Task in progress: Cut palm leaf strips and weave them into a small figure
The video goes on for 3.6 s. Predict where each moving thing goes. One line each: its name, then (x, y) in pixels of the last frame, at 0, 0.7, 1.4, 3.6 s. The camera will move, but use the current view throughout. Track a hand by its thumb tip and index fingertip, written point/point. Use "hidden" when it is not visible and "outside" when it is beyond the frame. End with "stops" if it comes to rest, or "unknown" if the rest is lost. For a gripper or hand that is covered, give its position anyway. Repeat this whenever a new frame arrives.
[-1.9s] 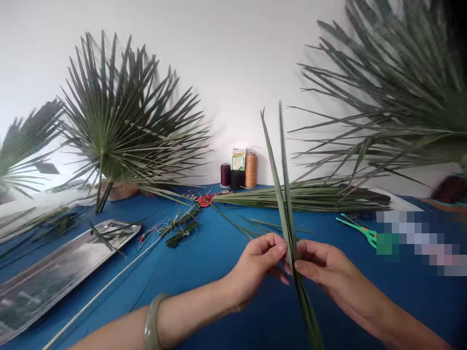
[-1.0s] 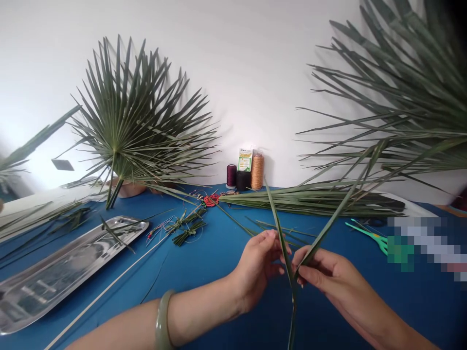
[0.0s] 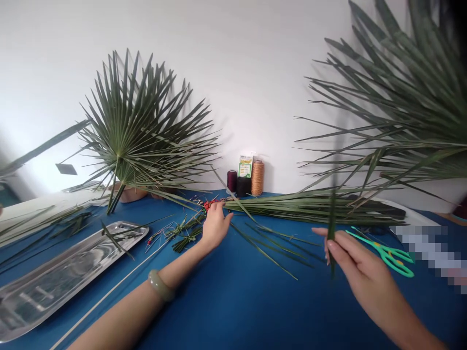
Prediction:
wide green palm leaf strip: (332, 219) (298, 184) (249, 248) (330, 263)
narrow green palm leaf strip: (244, 211) (230, 228) hidden (225, 265)
large black-handled steel scissors: hidden hidden outside (414, 244)
left hand: (230, 204)/(227, 197) (235, 221)/(236, 216) (312, 270)/(322, 263) (335, 267)/(321, 266)
right hand: (325, 240)/(315, 232) (333, 233)/(322, 235) unknown

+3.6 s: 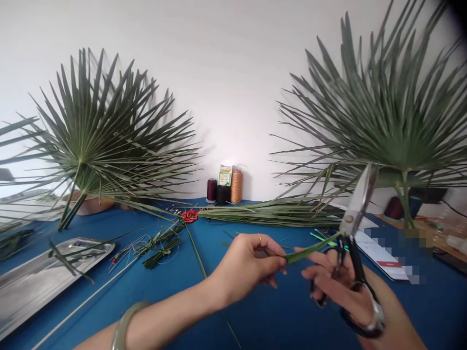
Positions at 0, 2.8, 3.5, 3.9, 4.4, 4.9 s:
wide green palm leaf strip: (290, 259) (276, 259) (267, 271) (264, 272) (271, 255) (255, 238)
large black-handled steel scissors: (349, 238) hidden (330, 205) (323, 204) (334, 173) (327, 188)
left hand: (293, 262)/(284, 262) (297, 272)/(286, 261) (292, 255)/(292, 268) (294, 263)/(286, 266) (279, 265)/(281, 258) (266, 228)/(256, 228)

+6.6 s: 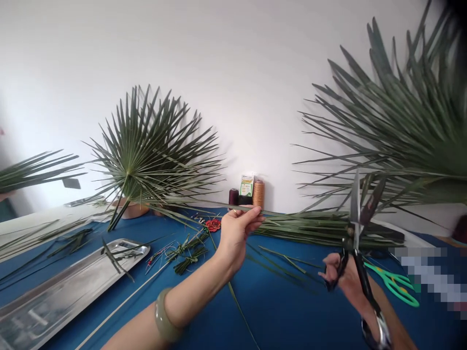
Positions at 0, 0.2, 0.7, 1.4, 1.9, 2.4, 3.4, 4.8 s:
wide green palm leaf strip: (244, 209) (236, 215) (239, 234) (238, 230) (295, 265) (327, 290) (301, 260) (275, 224)
large black-handled steel scissors: (353, 245) (311, 261) (314, 262) (320, 265) (354, 247) (358, 247) (331, 235) hidden
left hand: (262, 206)/(258, 209) (258, 205)/(254, 208) (273, 223)/(272, 225) (269, 219)/(267, 222) (325, 300)/(318, 296) outside (296, 229)/(313, 260) (298, 241)/(287, 247)
right hand: (330, 266)/(326, 266) (310, 279)/(309, 280) unknown

